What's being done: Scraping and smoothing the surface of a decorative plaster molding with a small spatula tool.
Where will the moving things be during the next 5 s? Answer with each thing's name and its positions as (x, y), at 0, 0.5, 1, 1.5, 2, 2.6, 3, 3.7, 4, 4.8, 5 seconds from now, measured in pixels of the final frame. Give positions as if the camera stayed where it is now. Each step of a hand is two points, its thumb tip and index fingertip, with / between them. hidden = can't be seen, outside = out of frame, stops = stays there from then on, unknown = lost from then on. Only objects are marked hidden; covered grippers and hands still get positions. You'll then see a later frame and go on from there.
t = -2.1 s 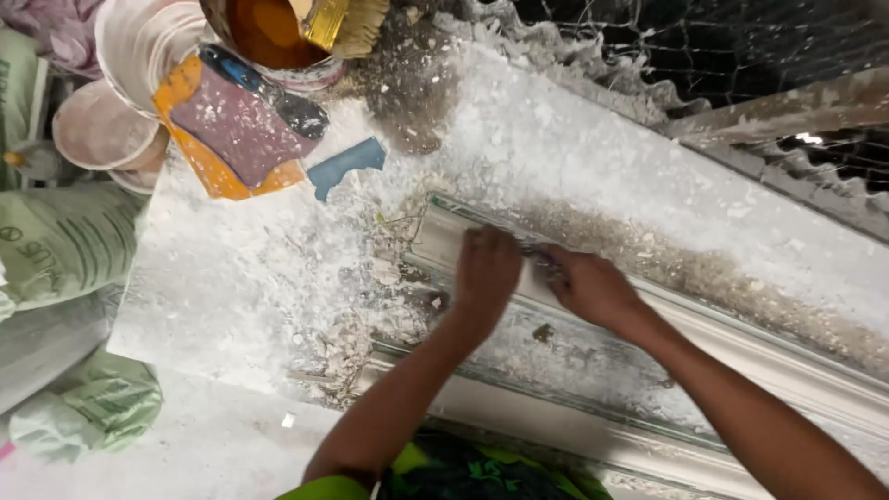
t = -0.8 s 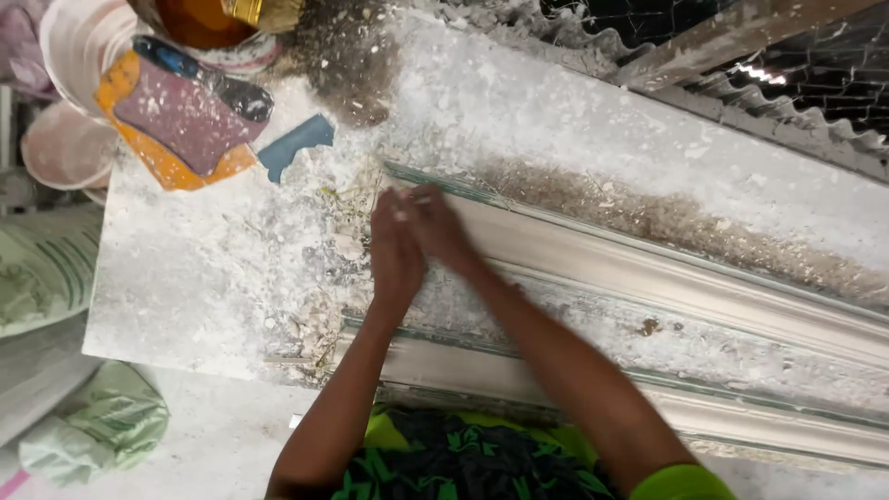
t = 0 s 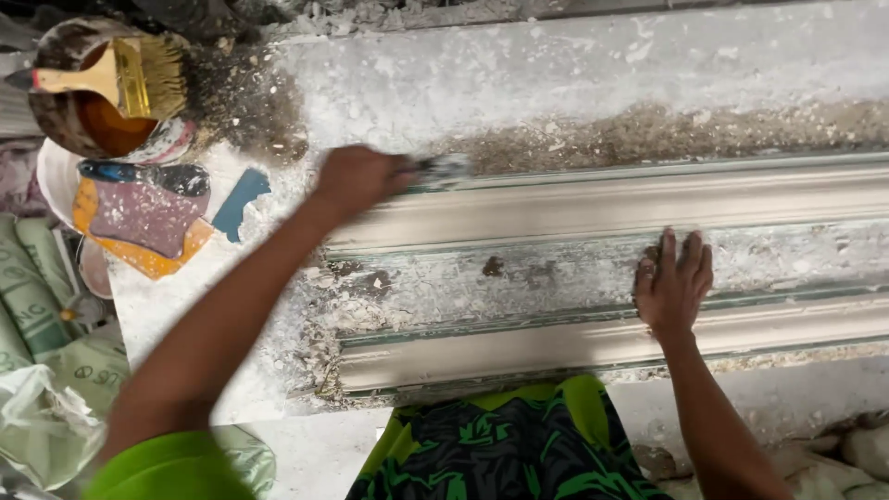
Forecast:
small metal spatula with dark handle: (421, 171) (363, 202) (350, 203) (392, 202) (382, 198) (406, 179) (604, 167) (630, 165) (581, 185) (573, 196) (596, 192)
left hand: (417, 181)/(411, 170) (331, 214)/(359, 191) (306, 212)/(354, 195) (353, 218)/(388, 196) (343, 209)/(374, 190) (397, 198)/(406, 194) (586, 181)/(584, 180) (614, 180)/(618, 173) (537, 197)/(575, 177) (536, 209)/(577, 186) (564, 207)/(602, 190)
right hand: (647, 262)/(668, 232) (638, 265)/(662, 233) (635, 266)/(657, 233) (631, 266)/(651, 233) (631, 265)/(650, 232) (628, 261)/(652, 228) (630, 260)/(652, 227) (630, 261)/(651, 229) (627, 264)/(647, 232) (785, 245)/(824, 215) (779, 244)/(822, 216)

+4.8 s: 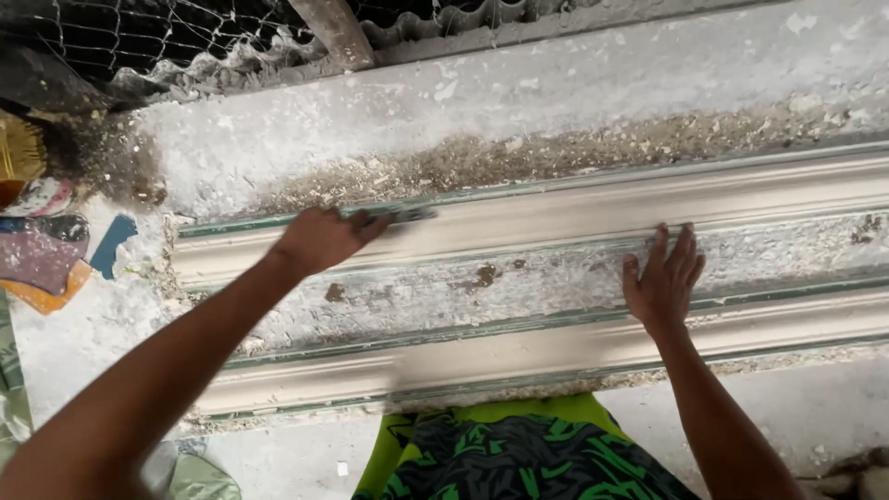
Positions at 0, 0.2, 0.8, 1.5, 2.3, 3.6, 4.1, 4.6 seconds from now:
small metal spatula with dark handle: (392, 218) (412, 213) (571, 192) (560, 187) (507, 181) (711, 152) (644, 179) (681, 168)
left hand: (354, 231)/(394, 209) (382, 228)/(417, 211) (537, 204)/(552, 189) (539, 197)/(549, 186) (502, 191)/(518, 186) (710, 161)/(708, 142) (620, 189)/(624, 178) (657, 183)/(681, 167)
right hand: (630, 257)/(665, 225) (625, 256)/(665, 227) (633, 253)/(669, 222) (634, 253)/(668, 223) (635, 250)/(667, 219) (672, 256)/(688, 221) (840, 233)/(871, 202) (846, 230)/(877, 199)

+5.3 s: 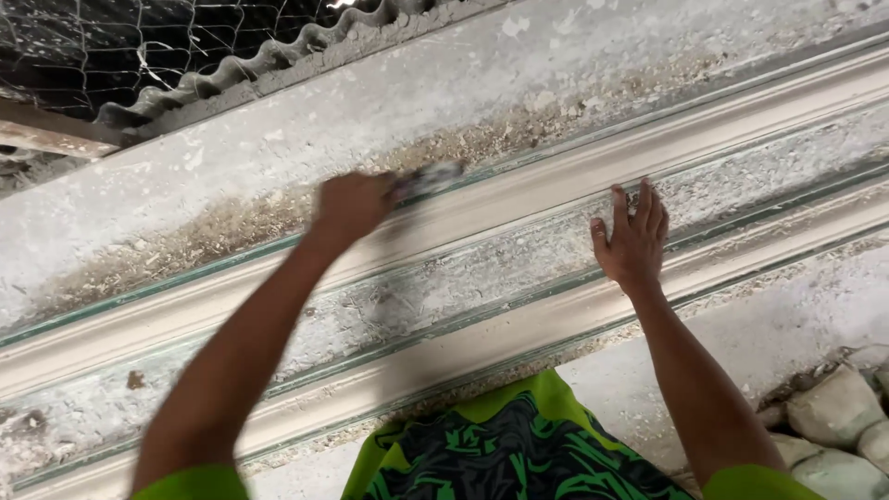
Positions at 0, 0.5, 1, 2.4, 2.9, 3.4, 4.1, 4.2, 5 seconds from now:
small metal spatula with dark handle: (414, 181) (437, 177) (644, 110) (723, 98) (646, 107) (644, 104) (697, 107) (745, 88) (885, 48)
left hand: (406, 192)/(392, 187) (423, 191)/(421, 180) (635, 127)/(629, 119) (689, 117)/(681, 114) (637, 118)/(617, 119) (648, 106)/(622, 108) (666, 115)/(686, 96) (717, 109)/(732, 86) (855, 71)/(837, 75)
right hand: (596, 218)/(617, 186) (605, 218)/(623, 184) (614, 227)/(625, 187) (774, 158)/(799, 124) (779, 155)/(809, 119) (785, 151)/(808, 119) (785, 155)/(816, 119) (778, 158)/(812, 120) outside

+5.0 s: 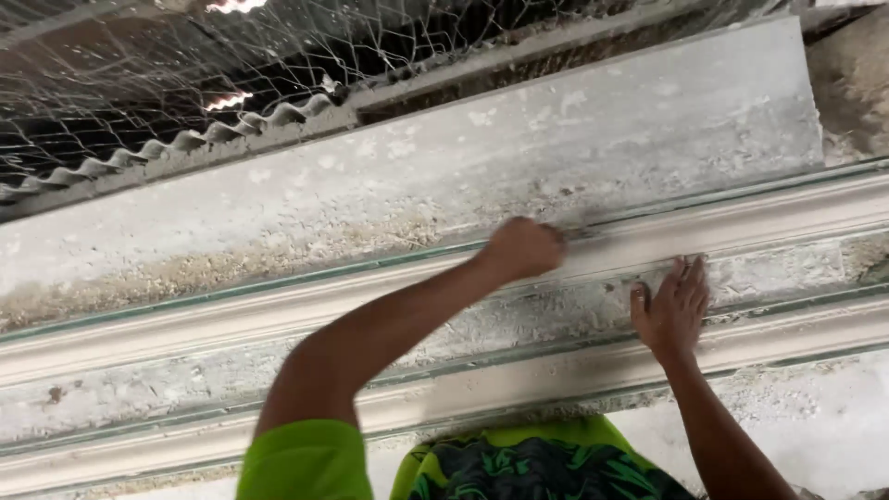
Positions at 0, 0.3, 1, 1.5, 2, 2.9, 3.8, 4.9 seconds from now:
small metal spatula with dark handle: (569, 235) (420, 249) (407, 250) (637, 209) (598, 232) (694, 201) (578, 215) (778, 190)
left hand: (544, 250)/(531, 251) (406, 261)/(416, 252) (389, 264)/(394, 245) (622, 221)/(611, 220) (564, 250)/(582, 231) (680, 212)/(657, 214) (568, 227)/(556, 215) (744, 206)/(757, 189)
right hand: (638, 284)/(684, 254) (641, 284)/(682, 253) (646, 281)/(687, 253) (647, 287)/(687, 258) (644, 283)/(690, 255) (840, 251)/(868, 218) (835, 256)/(870, 221) (847, 250)/(883, 217)

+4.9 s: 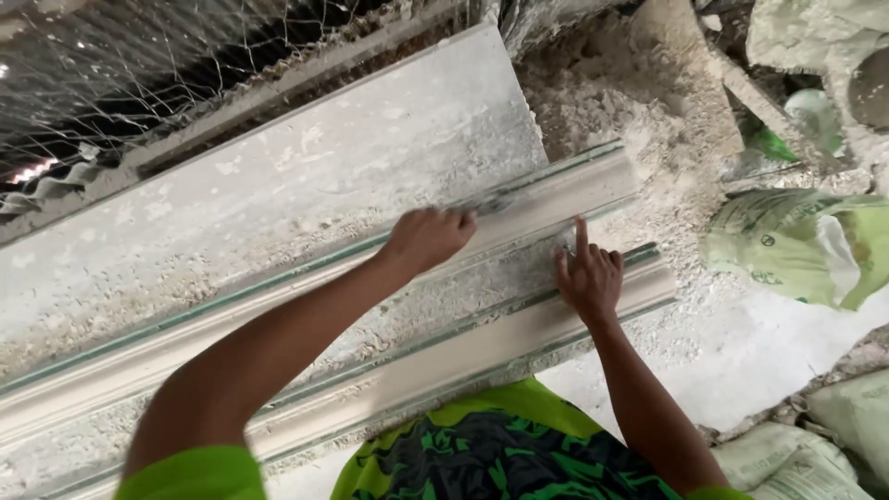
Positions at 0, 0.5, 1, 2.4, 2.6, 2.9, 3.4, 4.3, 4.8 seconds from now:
small metal spatula with dark handle: (479, 208) (549, 185) (620, 152) (229, 357) (232, 454) outside outside outside outside
left hand: (452, 228)/(463, 210) (525, 197)/(521, 191) (596, 174)/(589, 176) (240, 392)/(227, 377) (263, 483)/(232, 465) outside outside outside outside
right hand: (560, 249)/(584, 215) (557, 250)/(581, 217) (556, 248)/(578, 217) (570, 247)/(580, 215) (479, 282)/(481, 267) (227, 463)/(226, 444) outside outside outside

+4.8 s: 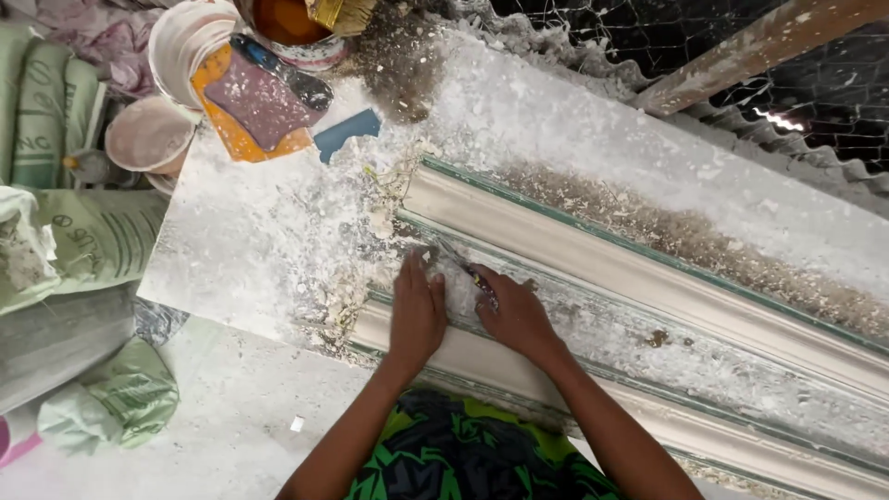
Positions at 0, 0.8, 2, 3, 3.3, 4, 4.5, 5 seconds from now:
small metal spatula with dark handle: (464, 265) (481, 253) (393, 218) (523, 251) (462, 227) (430, 230) (502, 255) (525, 263)
left hand: (437, 277)/(419, 250) (455, 254)/(451, 235) (381, 227)/(397, 206) (501, 251)/(508, 245) (433, 229)/(459, 227) (394, 223)/(435, 223) (479, 258)/(500, 251) (496, 261)/(515, 254)
right hand: (478, 303)/(474, 264) (499, 278)/(486, 246) (625, 338)/(641, 327) (624, 328)/(652, 321) (626, 328)/(655, 320) stops

